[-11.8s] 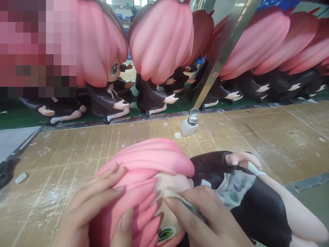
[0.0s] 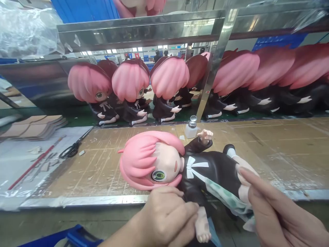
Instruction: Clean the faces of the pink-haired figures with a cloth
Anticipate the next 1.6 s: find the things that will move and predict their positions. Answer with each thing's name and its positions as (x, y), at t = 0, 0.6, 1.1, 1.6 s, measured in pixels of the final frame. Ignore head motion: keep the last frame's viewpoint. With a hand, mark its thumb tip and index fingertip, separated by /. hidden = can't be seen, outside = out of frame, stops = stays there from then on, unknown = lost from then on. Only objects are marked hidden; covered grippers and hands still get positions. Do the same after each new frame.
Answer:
pink-haired figure in black dress: (185, 172) (183, 164) (182, 162) (182, 160)
left hand: (189, 207)/(197, 205) (183, 191)/(177, 182) unknown
right hand: (243, 188)/(235, 169) (187, 173)/(174, 160) (183, 172)/(172, 159) (191, 165)/(187, 145)

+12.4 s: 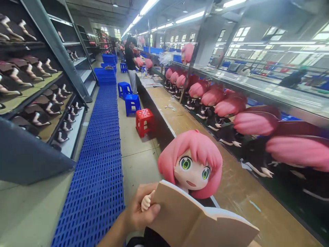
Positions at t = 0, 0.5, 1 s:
pink-haired figure in black dress: (189, 189) (162, 115) (146, 94)
tan open-book prop: (198, 223) (168, 121) (146, 97)
left hand: (160, 205)/(166, 202) (156, 116)/(152, 124) (142, 93)/(140, 97)

